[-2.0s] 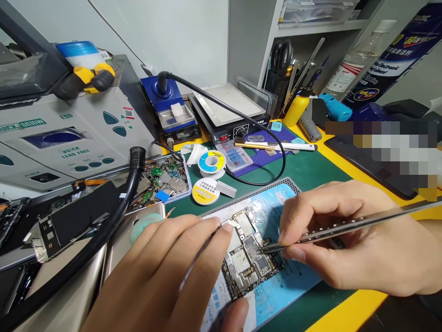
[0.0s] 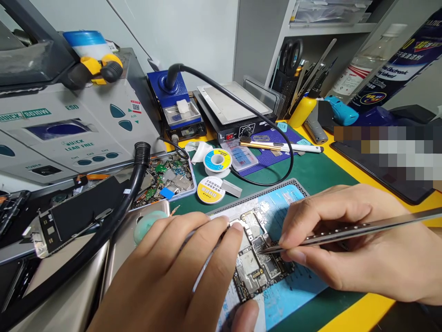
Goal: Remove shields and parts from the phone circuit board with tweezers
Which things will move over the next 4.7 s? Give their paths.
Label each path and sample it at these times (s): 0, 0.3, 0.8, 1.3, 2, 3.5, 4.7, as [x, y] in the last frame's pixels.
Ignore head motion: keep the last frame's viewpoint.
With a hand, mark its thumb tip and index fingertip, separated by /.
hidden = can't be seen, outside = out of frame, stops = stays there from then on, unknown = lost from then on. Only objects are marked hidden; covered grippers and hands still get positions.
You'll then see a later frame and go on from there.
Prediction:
right hand: [278, 257]/[287, 265] [278, 253]/[287, 264] [279, 257]/[288, 268] [279, 254]/[285, 265] [283, 255]/[295, 266] [285, 252]/[297, 263] [285, 258]/[299, 266]

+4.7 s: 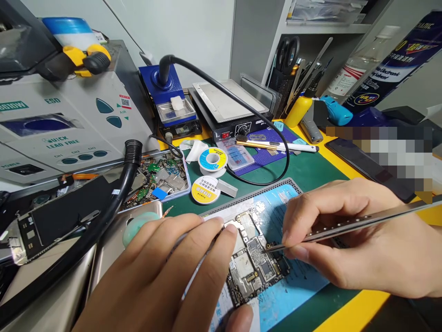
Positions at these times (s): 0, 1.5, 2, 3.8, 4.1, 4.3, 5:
perforated metal tweezers: [351, 225] [355, 225] [356, 225] [370, 187] [344, 186] [372, 192] [301, 166]
phone circuit board: [253, 257] [252, 257] [253, 257] hidden [249, 256] [252, 256] [252, 269]
right hand: [280, 260]/[294, 267] [282, 252]/[294, 268] [284, 253]/[296, 268] [285, 232]/[303, 212] [289, 237]/[296, 207] [297, 214]/[315, 209] [243, 187]/[272, 213]

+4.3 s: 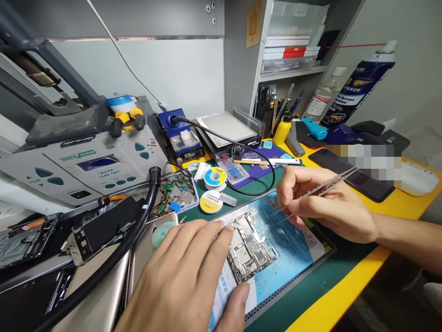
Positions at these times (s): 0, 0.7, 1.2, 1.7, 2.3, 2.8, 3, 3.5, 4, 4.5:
perforated metal tweezers: [318, 191] [268, 178] [271, 181] [277, 188] [278, 186] [280, 192] [286, 195] [283, 205] [280, 206] [278, 205]
left hand: [230, 268]/[233, 236] [234, 273]/[239, 244] [247, 271]/[248, 230] [235, 266]/[237, 233] [257, 265]/[253, 222] [233, 269]/[235, 238] [236, 270]/[238, 235] [243, 270]/[244, 228] [242, 272]/[244, 231] [237, 269]/[240, 234]
right hand: [275, 211]/[288, 207] [231, 193]/[259, 213] [238, 201]/[265, 219] [233, 207]/[268, 220] [247, 210]/[259, 222] [249, 207]/[257, 225] [253, 212]/[266, 230] [250, 233]/[267, 251] [243, 234]/[266, 249] [237, 226]/[253, 230]

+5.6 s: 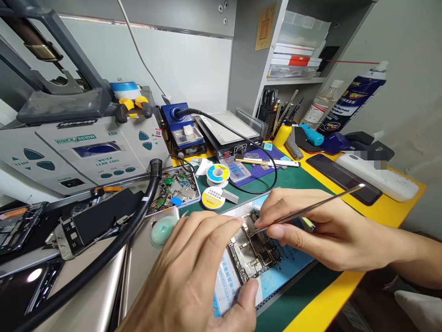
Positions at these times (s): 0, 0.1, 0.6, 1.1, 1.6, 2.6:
perforated metal tweezers: [306, 209] [308, 208] [316, 211] [306, 203] [297, 202] [295, 200]
left hand: [234, 263]/[244, 224] [236, 264]/[245, 223] [238, 265]/[244, 225] [243, 267]/[250, 227] [242, 267]/[249, 225] [235, 262]/[245, 226]
right hand: [268, 238]/[258, 239] [268, 237]/[259, 239] [270, 235]/[261, 237] [264, 236]/[254, 242] [261, 232]/[253, 236] [265, 216]/[275, 228]

